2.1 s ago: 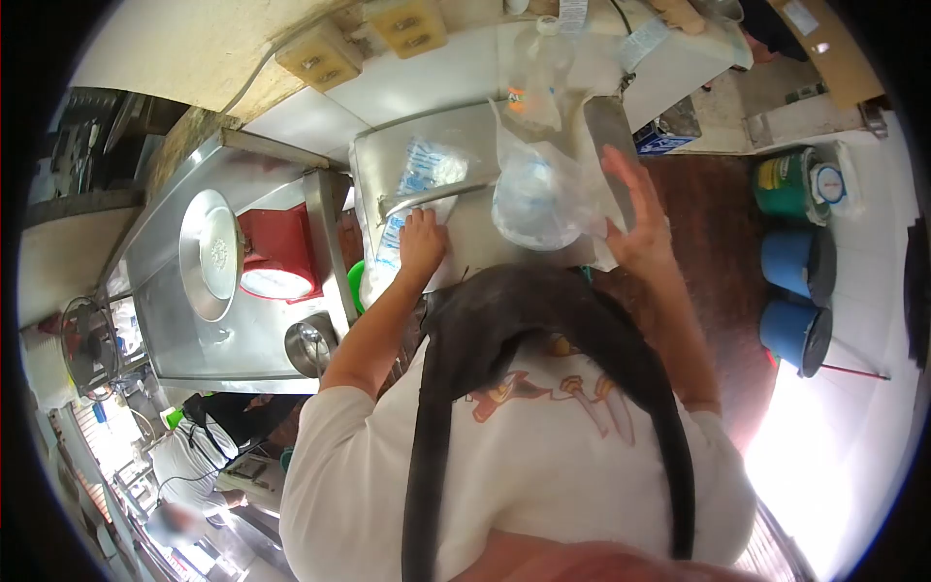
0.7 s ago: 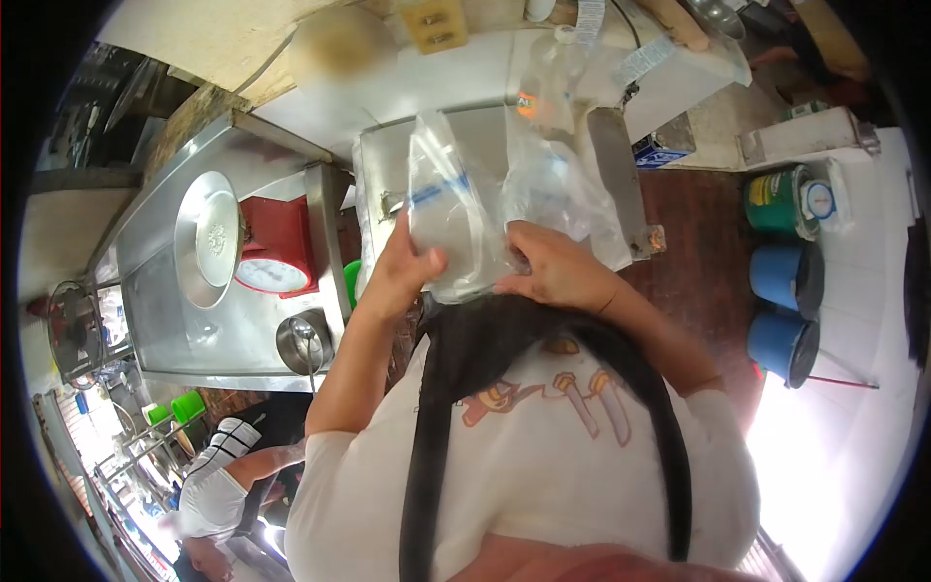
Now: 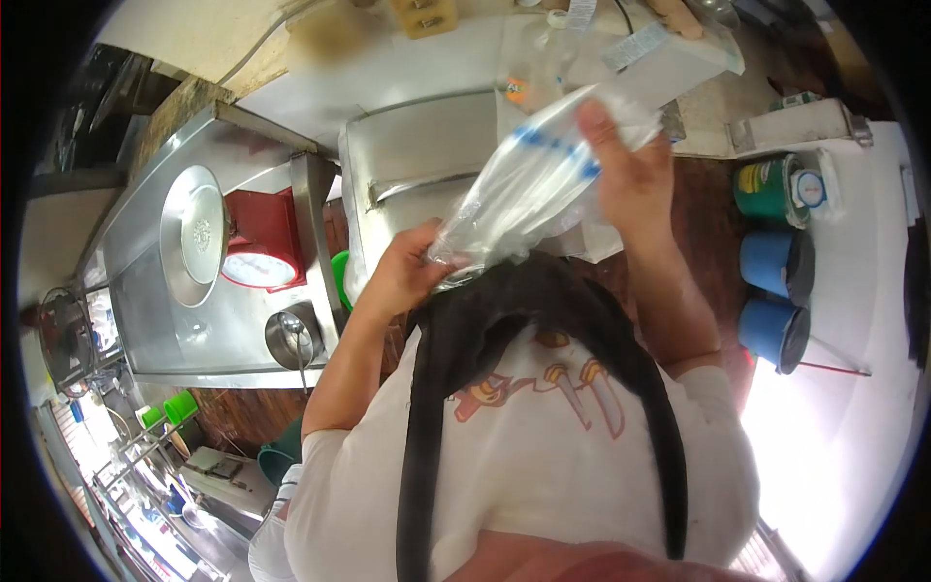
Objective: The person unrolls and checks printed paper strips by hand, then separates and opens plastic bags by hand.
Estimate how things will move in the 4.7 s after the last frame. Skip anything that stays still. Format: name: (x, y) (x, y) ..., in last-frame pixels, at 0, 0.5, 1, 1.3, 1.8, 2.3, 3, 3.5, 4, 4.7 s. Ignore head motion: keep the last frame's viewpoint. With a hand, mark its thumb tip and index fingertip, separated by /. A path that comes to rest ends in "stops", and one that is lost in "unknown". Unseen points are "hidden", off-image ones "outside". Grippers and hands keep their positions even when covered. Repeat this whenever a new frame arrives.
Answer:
clear plastic packet with blue print: (463, 244) (371, 261) (383, 214) (395, 215) hidden hidden hidden hidden hidden hidden
bunch of translucent plastic bags with blue stripe: (531, 182) (624, 146) (706, 135) (694, 160) (477, 168) (470, 115) (426, 153) (449, 169) (458, 159) (441, 177)
left hand: (462, 263)/(462, 237) (374, 238)/(376, 229) (430, 199)/(406, 185) (441, 239)/(421, 208) (446, 189)/(476, 157) (414, 130)/(423, 114) (430, 168)/(447, 172) (377, 157)/(385, 150) (291, 163)/(296, 148) (384, 133)/(400, 130)
right hand: (589, 105)/(577, 109) (758, 93)/(743, 81) (824, 158)/(814, 150) (822, 170)/(820, 160) (513, 87)/(506, 75) (549, 132)/(549, 89) (457, 185)/(463, 122) (525, 129)/(514, 114) (600, 107)/(583, 95) (518, 150)/(504, 89)

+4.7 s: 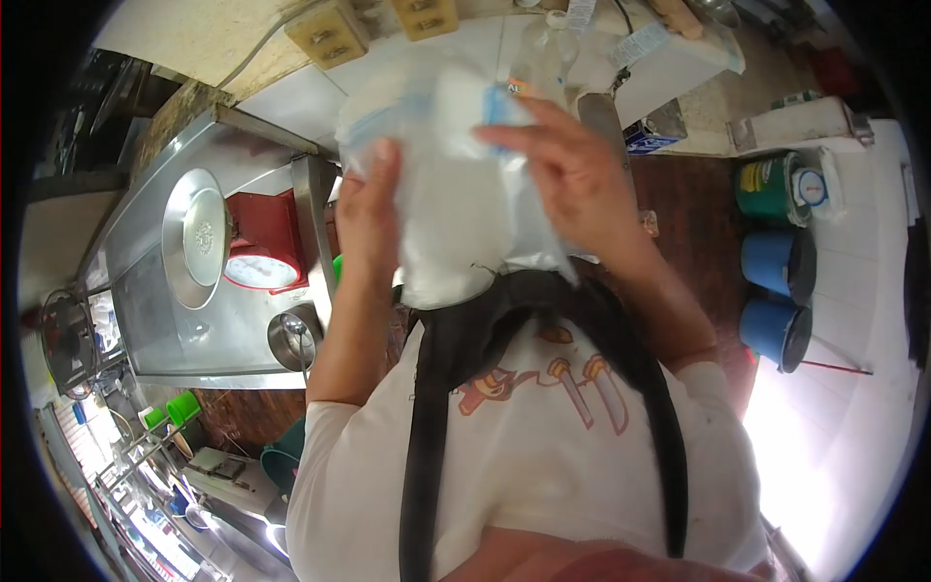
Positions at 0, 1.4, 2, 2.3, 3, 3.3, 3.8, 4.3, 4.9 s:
bunch of translucent plastic bags with blue stripe: (444, 182) (395, 211) (468, 171) (494, 175) (487, 256) (474, 238) (438, 204) (427, 201) (453, 215)
single translucent plastic bag: hidden hidden hidden hidden (580, 190) (551, 178) (537, 191) (562, 186) (562, 186)
left hand: (385, 138)/(401, 134) (403, 158)/(408, 137) (444, 120)/(450, 107) (452, 113)/(455, 113) (525, 150)/(531, 159) (479, 119)/(484, 125) (508, 170)/(509, 168) (514, 192)/(506, 149) (479, 181)/(466, 143)
right hand: (520, 154)/(506, 93) (512, 177)/(530, 32) (547, 105)/(549, 108) (568, 129)/(561, 118) (656, 168)/(627, 144) (633, 160)/(623, 129) (571, 170)/(570, 170) (599, 196)/(613, 143) (626, 186)/(636, 146)

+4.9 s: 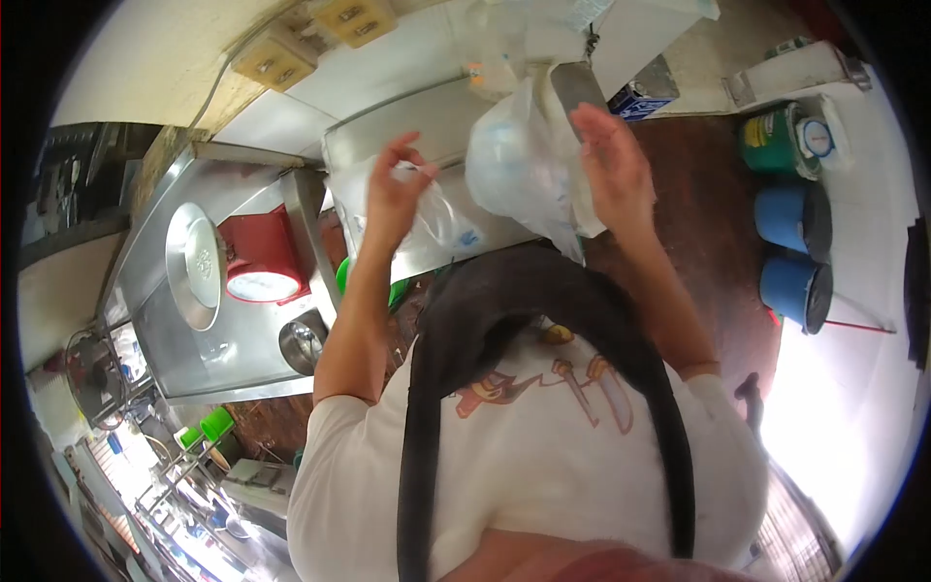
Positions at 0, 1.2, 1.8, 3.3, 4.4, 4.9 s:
bunch of translucent plastic bags with blue stripe: (415, 211) (435, 226) (412, 231) (459, 233) (419, 232) (417, 230)
single translucent plastic bag: hidden hidden (477, 187) (495, 163) (515, 158) (507, 154)
left hand: (434, 173)/(416, 138) (430, 207)/(428, 165) (433, 198)/(420, 194) (474, 157)/(482, 144) (479, 199)/(467, 150) (480, 193)/(476, 156)
right hand: (583, 154)/(585, 109) (500, 164)/(499, 148) (489, 162)/(495, 147) (568, 145)/(562, 127) (552, 178)/(551, 136) (512, 176)/(539, 112)

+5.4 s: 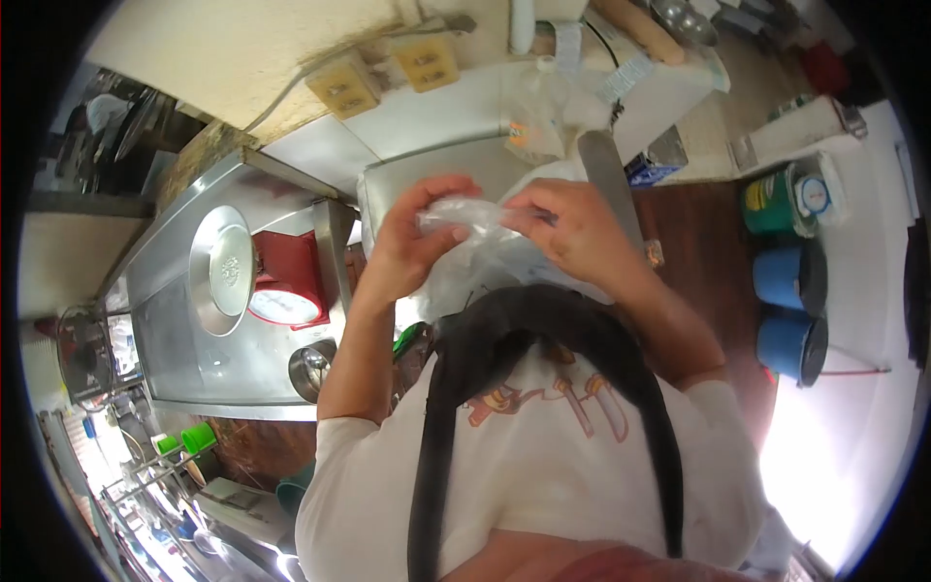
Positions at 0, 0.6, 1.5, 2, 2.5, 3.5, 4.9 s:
bunch of translucent plastic bags with blue stripe: (473, 259) (458, 271) (465, 272) (491, 278) (457, 283) (427, 240) (476, 251)
single translucent plastic bag: hidden hidden (529, 209) (550, 222) (539, 217) (542, 202) hidden
left hand: (472, 234)/(468, 187) (458, 221)/(454, 216) (518, 208)/(527, 188) (506, 221)/(511, 223) (497, 222)/(488, 192) (526, 240)/(521, 173) (482, 198)/(474, 182)
right hand: (514, 231)/(510, 211) (492, 195)/(492, 188) (640, 162)/(611, 139) (586, 219)/(585, 208) (611, 194)/(605, 174) (568, 186)/(576, 166) (526, 199)/(531, 185)

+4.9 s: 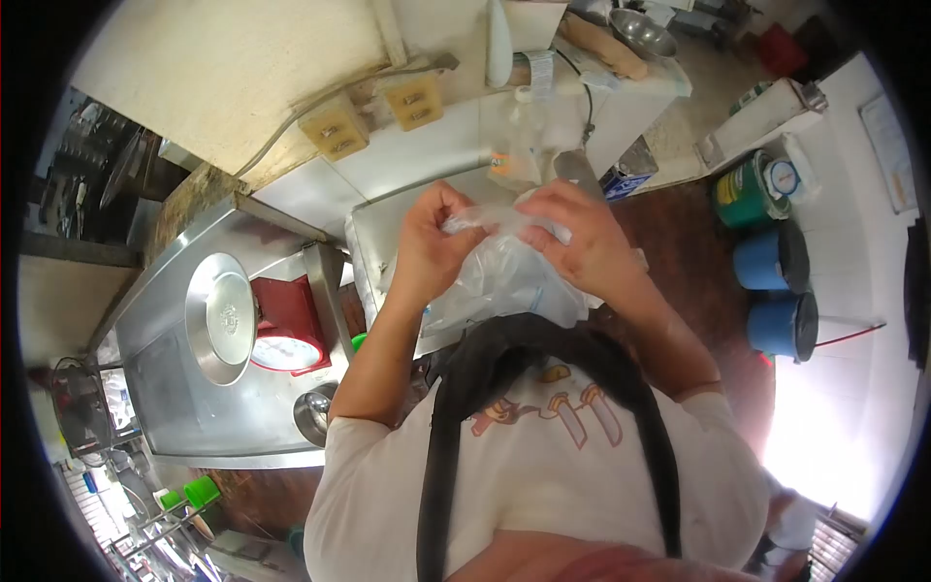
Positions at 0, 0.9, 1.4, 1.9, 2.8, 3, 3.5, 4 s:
bunch of translucent plastic bags with blue stripe: (487, 276) (468, 259) (489, 286) (466, 307) (437, 272) (430, 282) (508, 257) (506, 238)
single translucent plastic bag: hidden (564, 214) (541, 251) (538, 251) (545, 223) (543, 233) hidden hidden
left hand: (487, 227)/(479, 212) (520, 194)/(531, 176) (518, 252)/(524, 243) (482, 260)/(480, 251) (533, 256)/(518, 206) (521, 271)/(509, 226) (513, 242)/(503, 174) (491, 217)/(480, 214)
right hand: (529, 224)/(533, 211) (649, 184)/(628, 189) (582, 235)/(574, 242) (594, 243)/(595, 223) (554, 231)/(567, 188) (557, 257)/(577, 210) (537, 246)/(538, 218) (554, 227)/(564, 210)

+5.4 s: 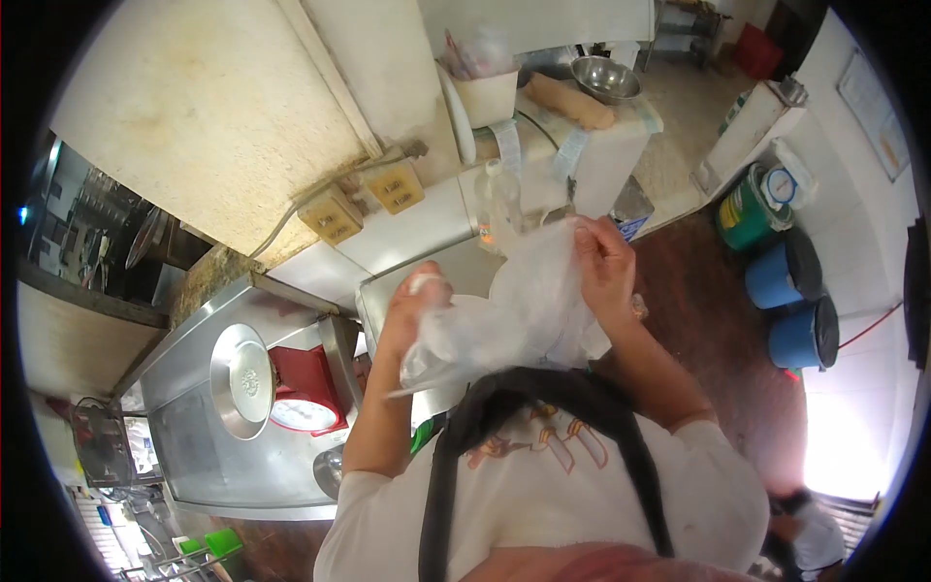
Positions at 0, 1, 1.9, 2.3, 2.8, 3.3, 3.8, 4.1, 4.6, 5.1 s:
bunch of translucent plastic bags with blue stripe: (451, 342) (465, 342) (425, 332) (417, 334) (434, 343) (478, 328) (478, 339) (445, 359) (451, 344) (467, 332)
single translucent plastic bag: (538, 291) (509, 316) (513, 288) (494, 314) (494, 314) hidden hidden hidden hidden hidden
left hand: (436, 289)/(458, 278) (495, 292)/(493, 293) (530, 318)/(504, 269) (511, 314)/(488, 260) (496, 314)/(479, 271) (473, 300)/(468, 290) (501, 316)/(494, 299) (460, 328)/(472, 312) (487, 311)/(500, 282) (495, 309)/(499, 292)
right hand: (578, 231)/(573, 220) (565, 290)/(555, 268) (528, 311)/(536, 260) (533, 312)/(546, 258) (549, 300)/(556, 253) (529, 284)/(530, 266) (523, 293)/(523, 285) (589, 237)/(584, 217) (596, 250)/(572, 246) (566, 284)/(564, 274)

